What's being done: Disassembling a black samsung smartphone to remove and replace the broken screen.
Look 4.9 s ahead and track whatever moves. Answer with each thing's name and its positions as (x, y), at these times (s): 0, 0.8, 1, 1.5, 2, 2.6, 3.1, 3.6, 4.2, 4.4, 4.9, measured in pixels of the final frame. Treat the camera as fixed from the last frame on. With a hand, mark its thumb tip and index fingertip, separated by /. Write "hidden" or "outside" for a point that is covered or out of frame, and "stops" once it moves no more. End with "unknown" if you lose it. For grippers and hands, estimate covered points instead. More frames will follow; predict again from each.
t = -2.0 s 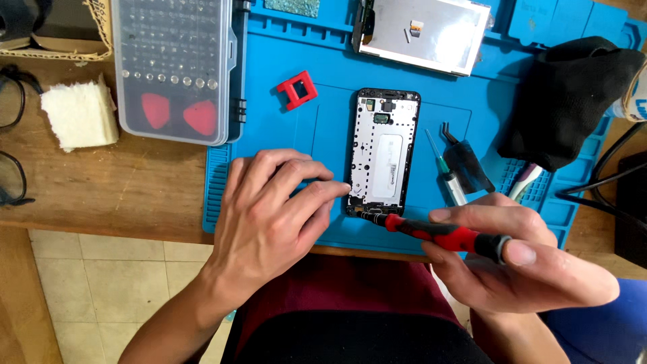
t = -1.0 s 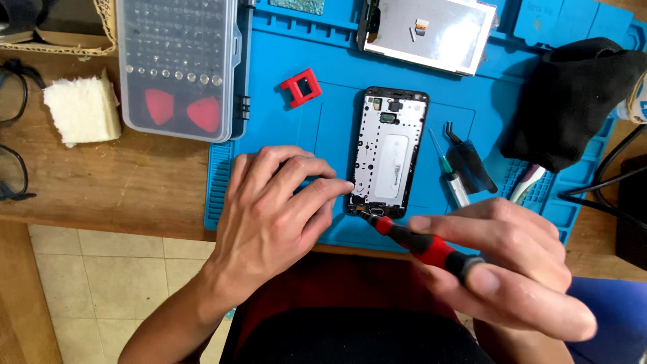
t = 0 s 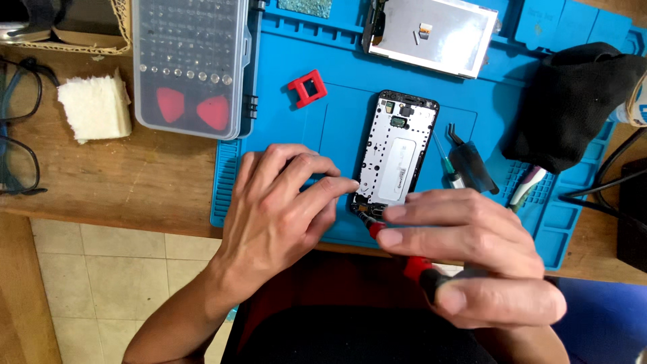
red and black precision screwdriver: (409, 263) (403, 250) (384, 249) (375, 274) (403, 267) (422, 267) (410, 272) (363, 251) (427, 269) (380, 256) (402, 256)
left hand: (325, 190)/(350, 185) (322, 187)/(348, 185) (347, 225)/(357, 201) (400, 287)/(406, 295) (408, 296)/(410, 313) (407, 305)/(412, 298) (409, 293)/(419, 308) (373, 275)/(363, 279) (414, 314)/(425, 299) (395, 279)/(378, 294) (393, 294)/(399, 286)
right hand: (413, 284)/(462, 292) (430, 285)/(452, 280) (422, 305)/(404, 279) (430, 218)/(409, 201) (420, 221)/(413, 209) stops

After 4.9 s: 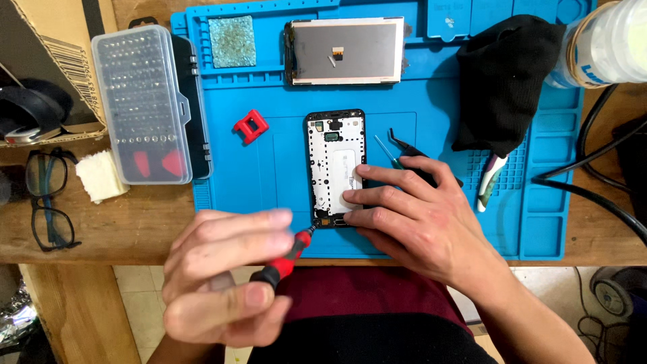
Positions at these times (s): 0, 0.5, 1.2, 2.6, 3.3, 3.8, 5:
red and black precision screwdriver: (284, 262) (282, 260) (287, 259) (273, 257) (266, 250) (268, 254) (274, 255)
left hand: (289, 297)/(262, 288) (291, 261)/(274, 278) (313, 275)/(261, 282) (287, 269)/(227, 281) (274, 262)/(210, 274) (281, 266)/(218, 279) (286, 269)/(228, 277)

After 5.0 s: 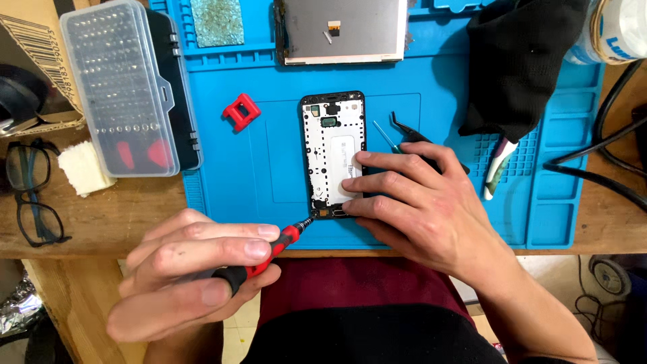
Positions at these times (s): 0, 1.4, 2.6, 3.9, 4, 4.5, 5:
red and black precision screwdriver: (267, 257) (249, 256) (268, 291) (240, 293) (237, 295) (242, 294) (243, 299)
left hand: (282, 270)/(215, 286) (267, 268)/(204, 287) (276, 293)/(236, 304) (253, 299)/(218, 307) (248, 297)/(208, 312) (250, 298)/(212, 310) (258, 301)/(218, 314)
right hand: (355, 216)/(344, 206) (347, 219)/(340, 204) (354, 238)/(342, 221) (346, 232)/(337, 218) stops

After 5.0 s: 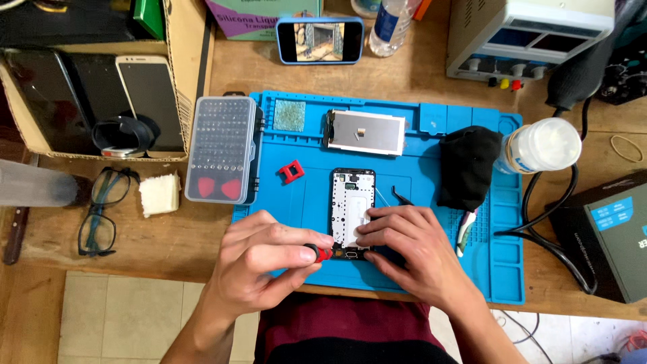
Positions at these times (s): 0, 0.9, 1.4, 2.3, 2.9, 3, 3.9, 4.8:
red and black precision screwdriver: (317, 254) (320, 254) (318, 252) (318, 253) (326, 245) (330, 248) (336, 246) (328, 249)
left hand: (321, 263)/(307, 255) (321, 265)/(307, 259) (321, 262)/(307, 256) (321, 262)/(307, 256) (338, 257)/(316, 245) (331, 267)/(323, 249) (334, 258)/(332, 253) (343, 261)/(322, 251)

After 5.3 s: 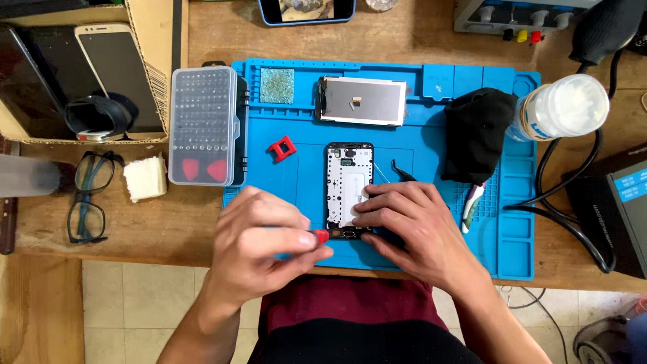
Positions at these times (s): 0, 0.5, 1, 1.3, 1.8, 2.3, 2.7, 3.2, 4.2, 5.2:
red and black precision screwdriver: (316, 237) (306, 232) (312, 231) (307, 238) (304, 233) (305, 240) (302, 230) (322, 227) (346, 239) (343, 237)
left hand: (334, 251)/(309, 239) (329, 258)/(284, 230) (319, 243)/(299, 241) (317, 253)/(285, 245) (316, 246)/(283, 234) (315, 254)/(282, 242) (311, 241)/(277, 230) (328, 240)/(304, 224) (340, 250)/(339, 242) (342, 250)/(337, 248)
right hand: (360, 238)/(354, 223) (361, 238)/(353, 223) (361, 237)/(355, 222) (361, 237)/(355, 224) (362, 238)/(354, 223) (362, 236)/(354, 222) (362, 238)/(355, 222) (381, 225)/(359, 206) (368, 230)/(357, 214) (368, 230)/(357, 216)

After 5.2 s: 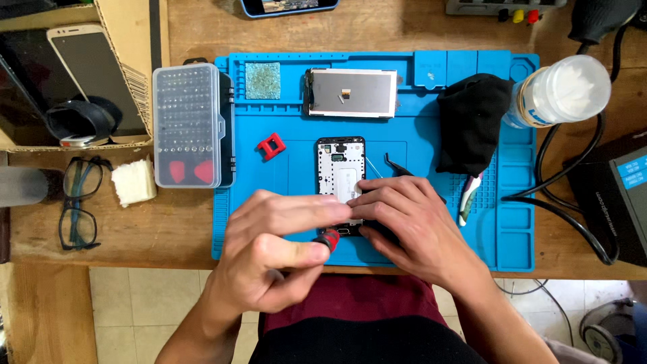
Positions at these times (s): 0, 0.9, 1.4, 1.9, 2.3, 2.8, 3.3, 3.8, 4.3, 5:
red and black precision screwdriver: (328, 241) (333, 247) (336, 235) (325, 242) (323, 241) (322, 242) (334, 235) (344, 245) (353, 246) (342, 253)
left hand: (327, 255)/(320, 253) (326, 261)/(326, 253) (327, 247)/(340, 242) (339, 258)/(315, 254) (339, 257)/(307, 251) (340, 258)/(309, 253) (345, 255)/(328, 235) (335, 259)/(339, 246) (328, 266)/(359, 253) (336, 268)/(342, 264)
right hand: (360, 229)/(348, 214) (360, 230)/(348, 217) (360, 230)/(350, 217) (360, 229)/(348, 216) (360, 230)/(348, 217) (359, 230)/(347, 217) (359, 232)/(348, 217) (361, 231)/(354, 216) (339, 252)/(355, 231) (338, 249)/(331, 233)

